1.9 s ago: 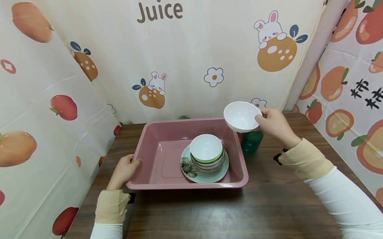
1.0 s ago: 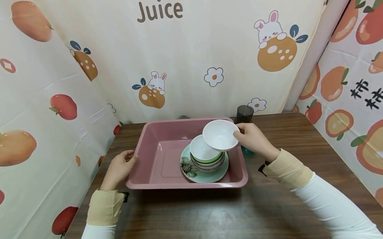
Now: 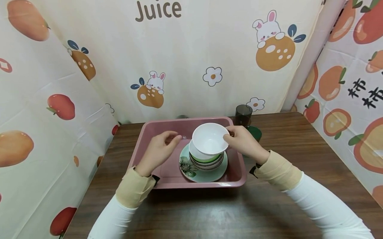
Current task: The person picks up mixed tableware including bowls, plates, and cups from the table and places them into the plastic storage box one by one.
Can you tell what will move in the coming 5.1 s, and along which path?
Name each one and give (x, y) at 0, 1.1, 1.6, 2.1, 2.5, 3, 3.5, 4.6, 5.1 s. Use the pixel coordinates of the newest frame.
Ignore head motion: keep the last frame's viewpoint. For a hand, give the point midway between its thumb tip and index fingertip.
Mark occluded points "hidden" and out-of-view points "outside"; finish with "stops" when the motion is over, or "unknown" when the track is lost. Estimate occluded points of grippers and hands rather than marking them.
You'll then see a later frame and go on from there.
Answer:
white bowl: (211, 139) (206, 140) (204, 139) (205, 143) stops
left hand: (179, 136) (191, 139) (190, 135) (192, 139) (192, 141) (192, 143) (187, 136) (125, 143) (139, 156)
right hand: (224, 137) (219, 135) (233, 133) (235, 138) (233, 143) stops

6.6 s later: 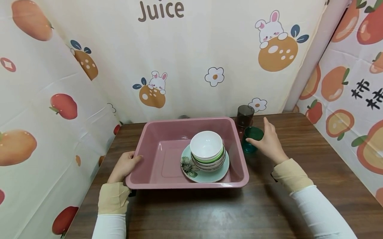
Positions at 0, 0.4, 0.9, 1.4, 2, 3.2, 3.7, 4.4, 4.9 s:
teal translucent cup: (251, 140) (251, 140) (252, 138) (257, 130) (250, 122) (209, 130) (202, 133) (195, 131) (171, 125)
left hand: (141, 157) (141, 158) (141, 157) (142, 157) (134, 141) (200, 131) (203, 129) (197, 124) (172, 116)
right hand: (258, 128) (255, 132) (255, 133) (258, 125) (248, 116) (206, 127) (200, 130) (205, 120) (233, 117)

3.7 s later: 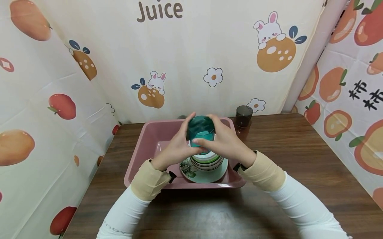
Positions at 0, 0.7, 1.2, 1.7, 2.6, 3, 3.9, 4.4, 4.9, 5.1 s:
teal translucent cup: (200, 133) (193, 131) (169, 125) (162, 130) (163, 140) (165, 140) (160, 138) stops
left hand: (201, 130) (196, 124) (170, 116) (162, 121) (163, 132) (164, 134) (159, 134) (159, 134) (155, 128) (150, 126)
right hand: (198, 130) (204, 120) (231, 118) (236, 136) (235, 141) stops

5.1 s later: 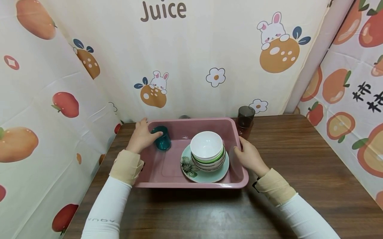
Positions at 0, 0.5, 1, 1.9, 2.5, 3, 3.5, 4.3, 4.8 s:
pink translucent cup: (244, 128) (244, 128) (244, 128) (244, 128) (244, 128) (244, 127) (244, 127) (249, 123) (248, 117)
left hand: (152, 125) (138, 130) (139, 144) (142, 151) stops
right hand: (237, 141) (238, 141) (237, 141) (237, 141) (251, 122) (249, 125) (246, 126) (251, 119) (249, 112)

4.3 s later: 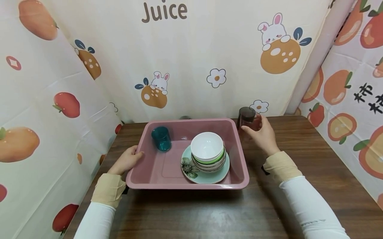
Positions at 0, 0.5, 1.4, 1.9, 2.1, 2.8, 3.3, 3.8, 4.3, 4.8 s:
pink translucent cup: (250, 124) (249, 118) (231, 119) (213, 127) (205, 135) (192, 142) (191, 142) (178, 139) (165, 141) (161, 143)
left hand: (143, 152) (142, 152) (131, 128) (165, 128) (179, 132) (195, 137) (194, 137) (179, 133) (166, 133) (163, 137)
right hand: (252, 120) (250, 113) (232, 114) (213, 124) (204, 131) (195, 140) (195, 140) (214, 129) (236, 122) (241, 132)

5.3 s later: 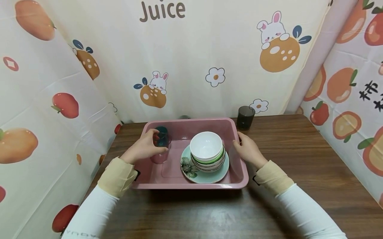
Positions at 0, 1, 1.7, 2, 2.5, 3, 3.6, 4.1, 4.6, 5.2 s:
left hand: (162, 141) (156, 147) (156, 150) (155, 149) (145, 137) (140, 145) stops
right hand: (235, 137) (235, 136) (236, 136) (236, 136) (236, 136) (235, 135) (236, 135) (238, 130) (251, 109) (251, 108)

